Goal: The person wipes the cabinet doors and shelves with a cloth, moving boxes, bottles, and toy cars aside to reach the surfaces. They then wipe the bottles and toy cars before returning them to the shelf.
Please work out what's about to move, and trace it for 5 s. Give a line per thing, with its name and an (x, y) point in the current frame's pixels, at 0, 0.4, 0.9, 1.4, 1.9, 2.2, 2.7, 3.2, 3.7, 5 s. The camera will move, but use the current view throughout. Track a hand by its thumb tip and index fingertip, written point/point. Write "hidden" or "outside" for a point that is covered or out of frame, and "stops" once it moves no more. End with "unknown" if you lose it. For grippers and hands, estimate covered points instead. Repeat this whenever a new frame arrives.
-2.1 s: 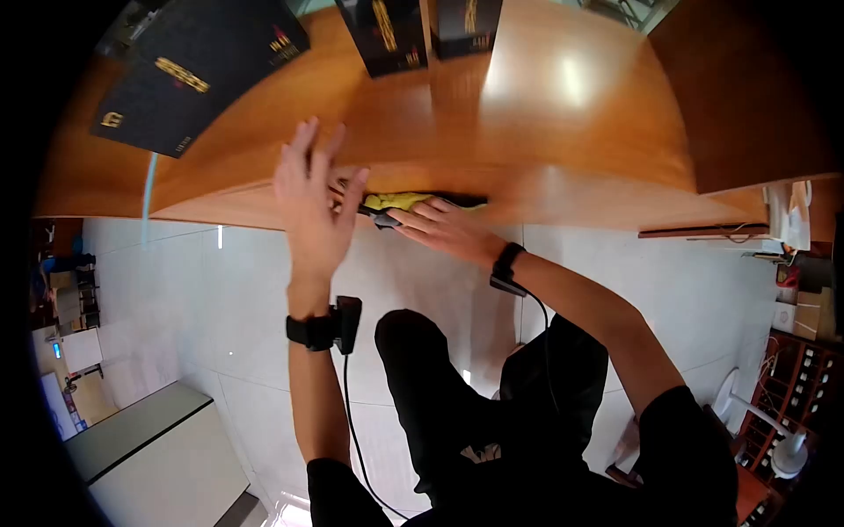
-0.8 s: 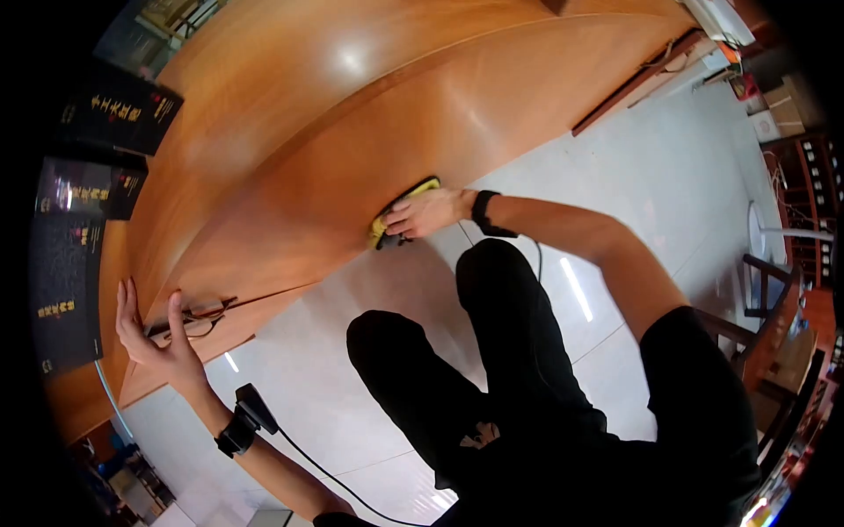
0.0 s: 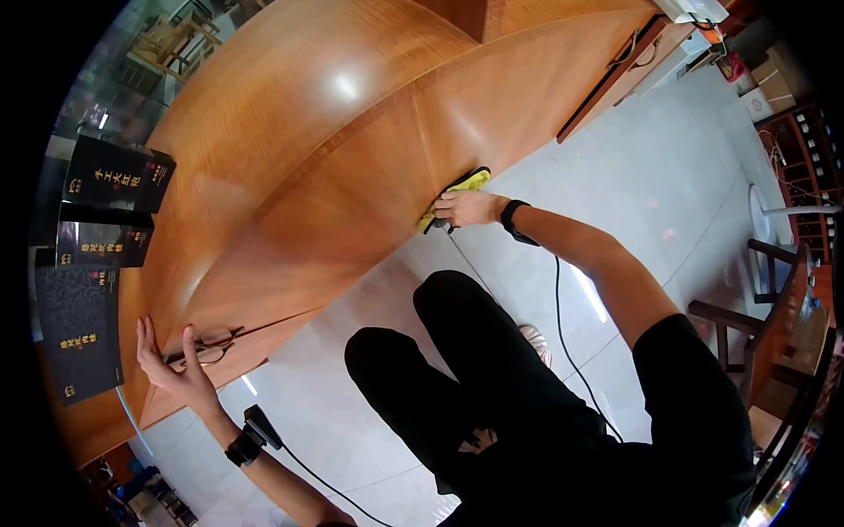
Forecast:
yellow and gray cleaning cloth: (452, 199) (472, 101) (455, 198) (564, 91) (528, 129) (627, 53) (545, 120) (310, 248) (256, 267) (231, 358)
left hand: (183, 325)/(149, 322) (178, 324)/(146, 319) (176, 326)/(143, 319) (175, 327)/(142, 318) (173, 326)/(142, 319) (173, 330)/(140, 322) (177, 330)/(140, 321) (236, 327)/(178, 329) (267, 298)/(228, 281) (228, 355)/(223, 352)
right hand: (458, 220)/(453, 218) (474, 123)/(509, 99) (462, 186)/(474, 180) (570, 80)/(591, 83) (533, 117)/(549, 110) (607, 58)/(620, 56) (533, 125)/(544, 116) (321, 265)/(303, 265) (277, 269)/(270, 262) (193, 216)/(190, 212)

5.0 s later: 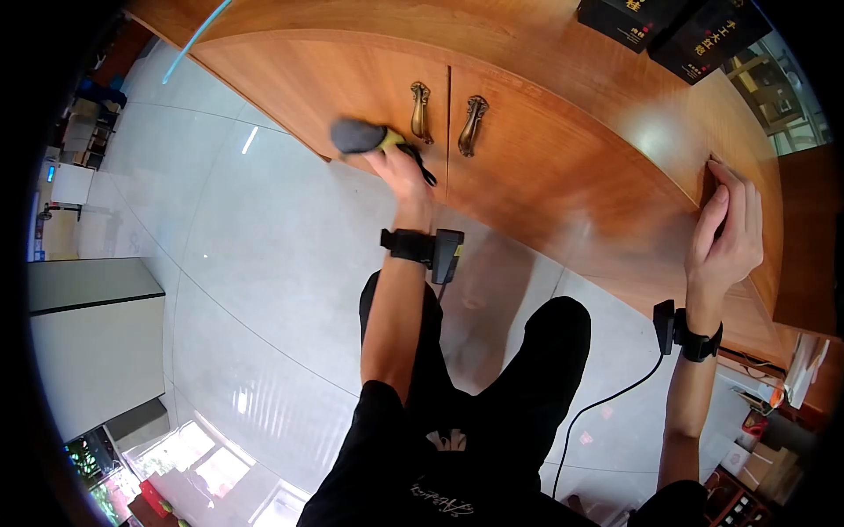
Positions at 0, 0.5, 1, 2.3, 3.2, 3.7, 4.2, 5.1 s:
yellow and gray cleaning cloth: (374, 140) (329, 90) (404, 192) (329, 162) (506, 231) outside outside (762, 405)
left hand: (381, 136)/(374, 126) (366, 112)/(327, 92) (397, 182)/(412, 176) (321, 147)/(334, 140) (524, 199)/(528, 209) outside unknown
right hand: (726, 186)/(714, 165) (728, 183)/(713, 163) (723, 182)/(712, 161) (720, 177)/(713, 163) (720, 159)/(732, 134) unknown

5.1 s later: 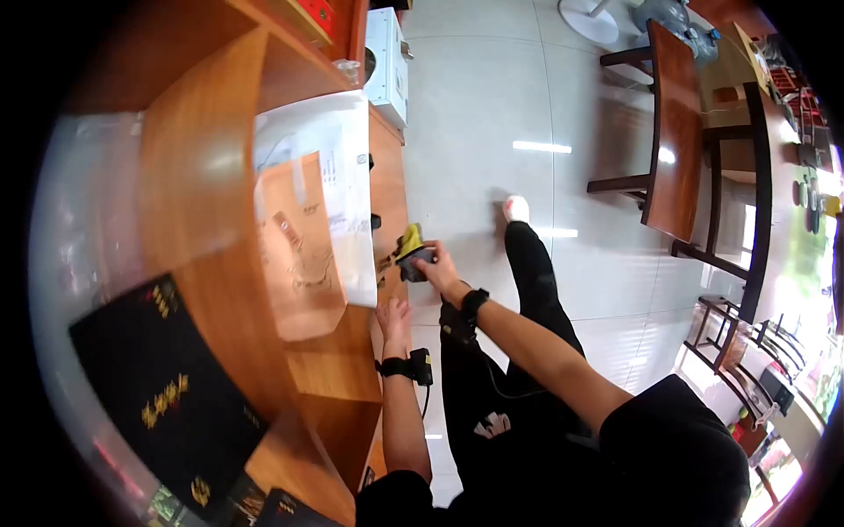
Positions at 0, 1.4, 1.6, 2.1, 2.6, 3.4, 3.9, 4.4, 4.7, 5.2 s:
yellow and gray cleaning cloth: (414, 253) (373, 157) (377, 155) (379, 151) (399, 157) (381, 214) (475, 209) (564, 116) (517, 50) outside
left hand: (392, 295)/(390, 294) (380, 281)/(389, 278) (380, 273)/(391, 269) (379, 271)/(386, 271) (380, 267)/(386, 267) (410, 260)/(418, 255) (455, 203)/(471, 205) (577, 94)/(566, 96) (507, 44)/(492, 42) outside
right hand: (412, 261)/(422, 244) (381, 194)/(369, 162) (383, 187)/(376, 157) (383, 185)/(377, 154) (393, 173)/(396, 158) (389, 230)/(381, 214) (481, 189)/(472, 191) (569, 107)/(558, 82) (547, 50)/(537, 24) outside

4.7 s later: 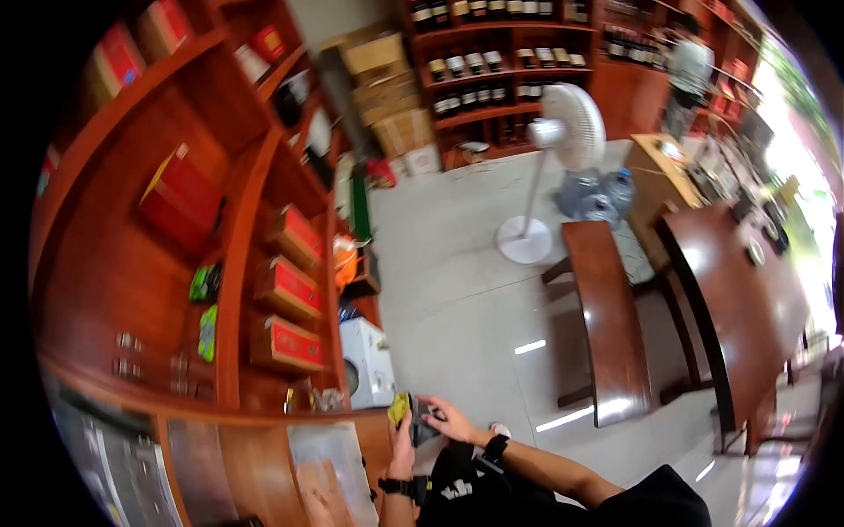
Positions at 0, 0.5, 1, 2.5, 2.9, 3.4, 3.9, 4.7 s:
yellow and gray cleaning cloth: (413, 418) (358, 350) (363, 349) (334, 345) (331, 331) (334, 317) (327, 281) (329, 263)
left hand: (408, 413)/(405, 403) (351, 347)/(366, 342) (359, 354)/(359, 353) (336, 349)/(330, 344) (334, 332)/(328, 330) (343, 319)/(328, 315) (337, 282)/(320, 283) (335, 259)/(323, 265)
right hand: (423, 422)/(419, 398) (367, 365)/(343, 337) (366, 343)/(352, 334) (475, 300)/(476, 305) (478, 273)/(480, 278) (461, 238)/(461, 244) (403, 217)/(404, 221) (356, 226)/(356, 231)

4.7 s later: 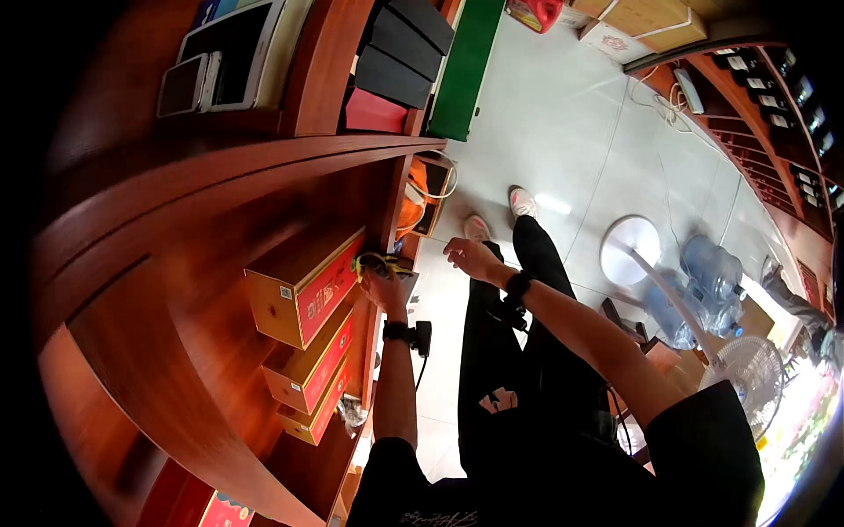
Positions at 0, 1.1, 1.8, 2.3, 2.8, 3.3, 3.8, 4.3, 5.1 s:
yellow and gray cleaning cloth: (376, 267) (381, 235) (377, 255) (403, 182) outside outside hidden outside hidden
left hand: (389, 265)/(363, 262) (395, 247)/(371, 237) (391, 270)/(365, 261) (414, 195)/(398, 180) outside outside unknown
right hand: (450, 254)/(446, 253) (482, 246)/(480, 250) (508, 232)/(506, 241) (581, 193)/(571, 198) (627, 136)/(609, 134) (661, 96)/(646, 98) (667, 20)/(655, 23) outside unknown

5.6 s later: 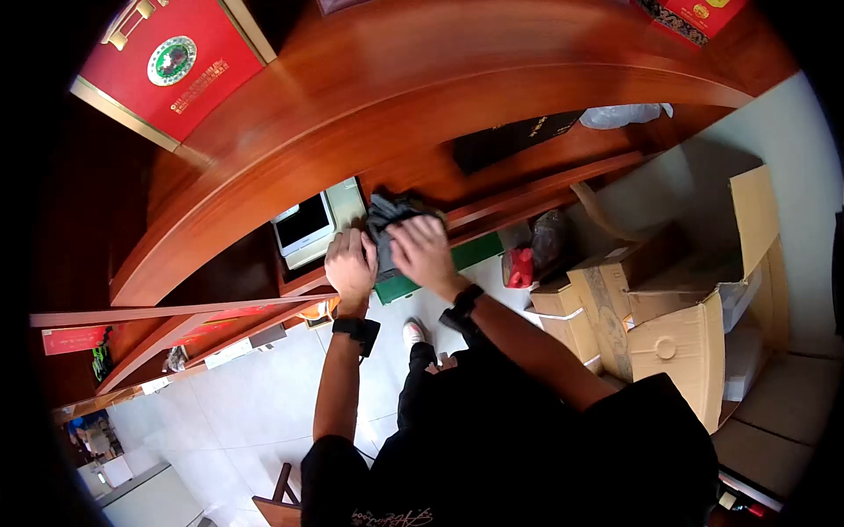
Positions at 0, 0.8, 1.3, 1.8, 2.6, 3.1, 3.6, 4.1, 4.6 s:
yellow and gray cleaning cloth: (398, 221) (414, 221) (517, 185) (555, 167) (391, 225) (388, 232) (391, 229) (391, 234) (391, 238)
right hand: (396, 241)/(393, 229) (401, 233)/(404, 225) (530, 186)/(529, 174) (568, 168)/(567, 158) (385, 239)/(383, 230) (375, 248)/(383, 237) (377, 249)/(383, 236) (381, 254)/(383, 239) (380, 259)/(380, 244)

